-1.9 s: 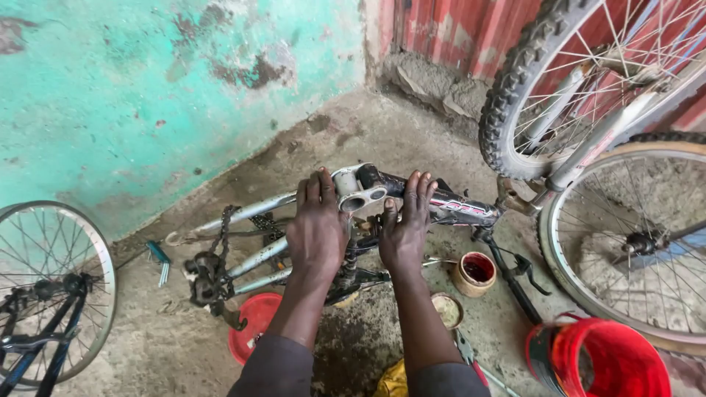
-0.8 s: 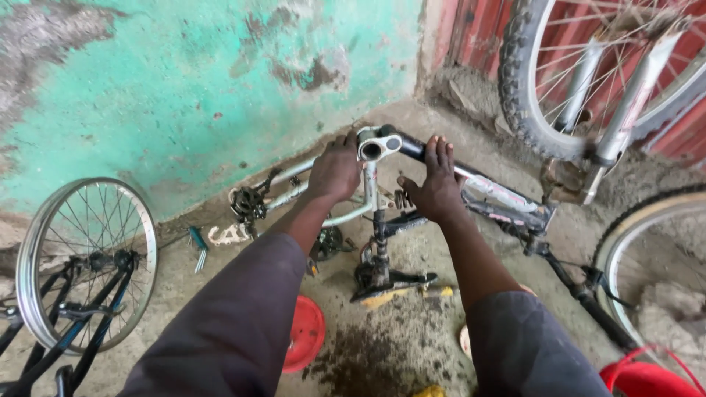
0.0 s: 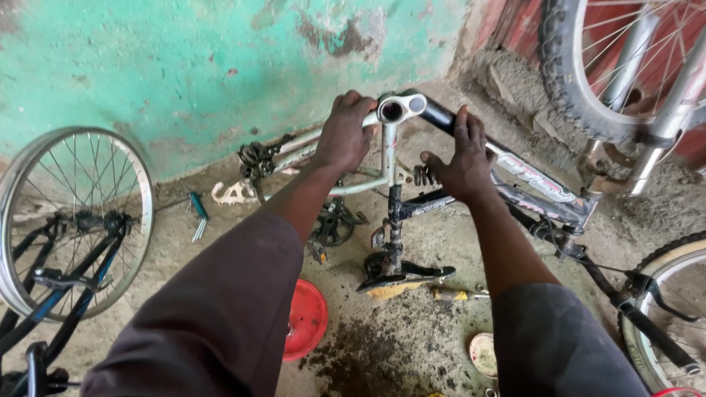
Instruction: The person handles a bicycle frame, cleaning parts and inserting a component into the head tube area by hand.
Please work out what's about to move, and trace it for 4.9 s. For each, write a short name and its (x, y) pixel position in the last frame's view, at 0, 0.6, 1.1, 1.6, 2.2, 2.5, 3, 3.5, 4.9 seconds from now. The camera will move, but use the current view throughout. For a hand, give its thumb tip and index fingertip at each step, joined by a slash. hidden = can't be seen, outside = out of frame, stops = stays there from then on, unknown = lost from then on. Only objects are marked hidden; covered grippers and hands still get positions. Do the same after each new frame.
silver and black bicycle frame: (397, 141) (389, 134) (388, 131) (387, 133) (386, 132) (388, 129) (382, 129) stops
left hand: (374, 125)/(375, 109) (366, 136)/(366, 97) (363, 136)/(365, 100) (370, 135)/(364, 99) (365, 132)/(364, 100) (345, 130)/(349, 102) (329, 139)/(332, 114) (322, 134)/(312, 126) (317, 129)/(310, 130)
right hand: (421, 157)/(464, 108) (417, 164)/(457, 114) (412, 166)/(452, 116) (411, 163)/(450, 116) (432, 130)/(474, 95) (441, 156)/(463, 117) (445, 158)/(476, 124) (445, 166)/(478, 126) (445, 169)/(476, 128)

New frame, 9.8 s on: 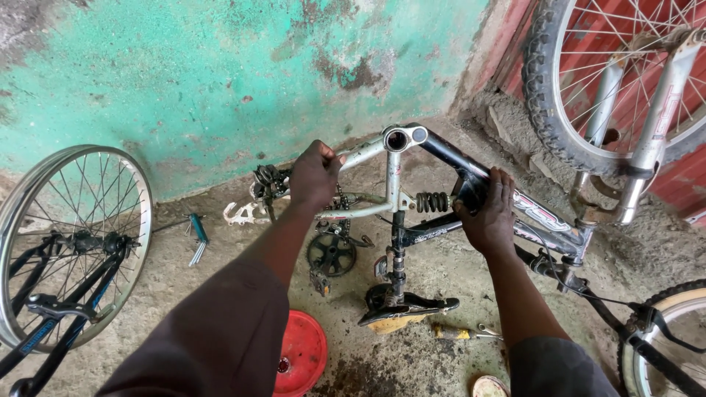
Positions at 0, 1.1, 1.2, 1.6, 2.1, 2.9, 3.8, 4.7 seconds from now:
left hand: (342, 157)/(334, 161) (331, 178)/(330, 164) (332, 176)/(330, 163) (338, 168)/(331, 163) (337, 159)/(330, 170) (334, 158)/(334, 158) (332, 162)/(338, 150) (337, 167)/(348, 149)
right hand: (457, 208)/(493, 170) (469, 200)/(491, 173) (471, 201)/(491, 173) (458, 205)/(492, 169) (451, 211)/(495, 170) (456, 203)/(491, 169) (466, 201)/(490, 172) (467, 202)/(491, 168)

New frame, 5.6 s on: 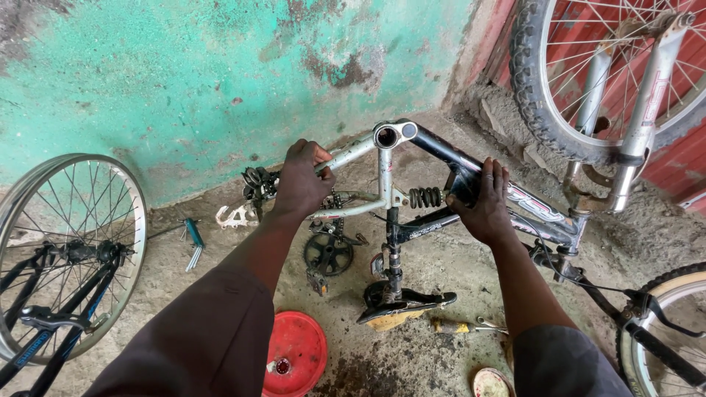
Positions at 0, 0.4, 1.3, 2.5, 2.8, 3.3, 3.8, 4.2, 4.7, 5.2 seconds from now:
left hand: (327, 167)/(328, 159) (333, 156)/(324, 158) (330, 158)/(328, 158) (343, 158)/(341, 157) (342, 162)/(348, 152) (344, 158)/(344, 156) (344, 154)/(352, 144) (344, 146)/(347, 141) (350, 152)/(355, 144) (349, 149)/(345, 148)
right hand: (445, 205)/(489, 161) (448, 204)/(487, 162) (446, 201)/(488, 167) (412, 181)/(440, 136) (430, 184)/(443, 137) (429, 182)/(446, 144) (417, 179)/(439, 137) (398, 172)/(418, 127) stops

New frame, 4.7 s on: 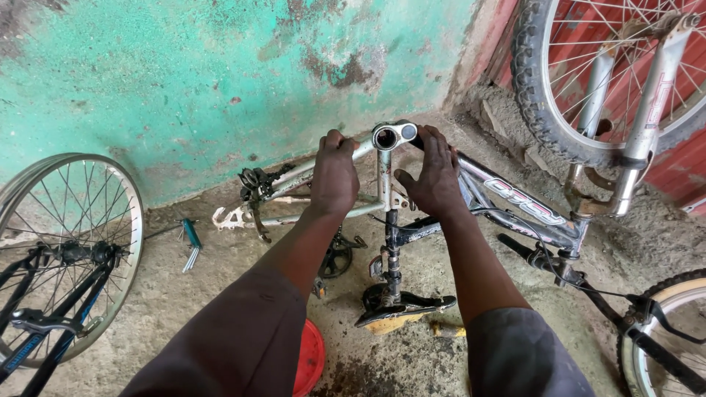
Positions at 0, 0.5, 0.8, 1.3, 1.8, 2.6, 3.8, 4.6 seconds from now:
silver and black bicycle frame: (389, 168) (390, 169) (390, 169) (389, 169) (388, 169) (404, 183) (474, 271) (476, 269)
left hand: (349, 155)/(354, 147) (348, 152)/(344, 151) (343, 163)/(346, 149) (347, 152)/(341, 149) (340, 162)/(348, 145) (375, 177)/(356, 181) (425, 284)/(417, 265) (425, 272)/(427, 259)
right hand: (398, 176)/(419, 131) (400, 175)/(419, 130) (396, 175)/(419, 130) (398, 175)/(418, 131) (398, 173)/(418, 130) (416, 184)/(440, 149) (537, 322)/(567, 292) outside

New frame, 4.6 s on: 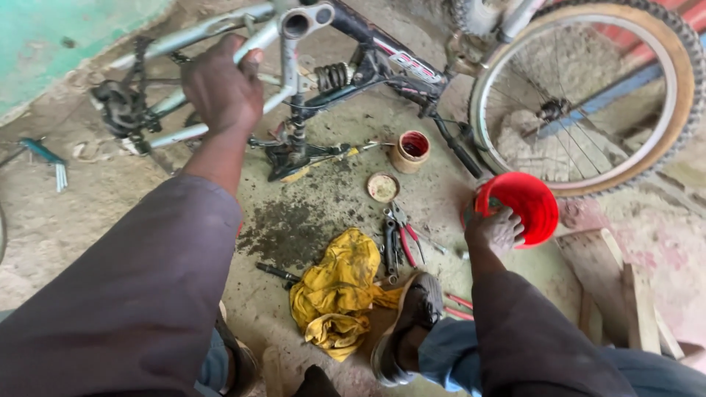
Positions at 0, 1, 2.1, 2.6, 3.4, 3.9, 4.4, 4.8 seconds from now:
silver and black bicycle frame: (303, 55) (315, 68) stops
red plastic bucket: (514, 212) (532, 221) (520, 220) stops
yellow rag: (338, 291) (338, 291) (338, 291) (338, 291) (329, 287) (342, 317) stops
left hand: (248, 64)/(245, 50) (382, 191)/(386, 198) (245, 91)/(226, 91) (251, 100)/(230, 99) (314, 272)/(321, 279) (329, 264)/(331, 272) (271, 286)/(278, 281) (255, 276)/(257, 278)
right hand: (471, 199)/(497, 212) (496, 205)/(512, 204) (380, 16)/(361, 62) (380, 84)/(355, 80) (330, 274)/(335, 271) (307, 280)/(314, 302) (305, 274)/(295, 256) (287, 267)/(291, 255)

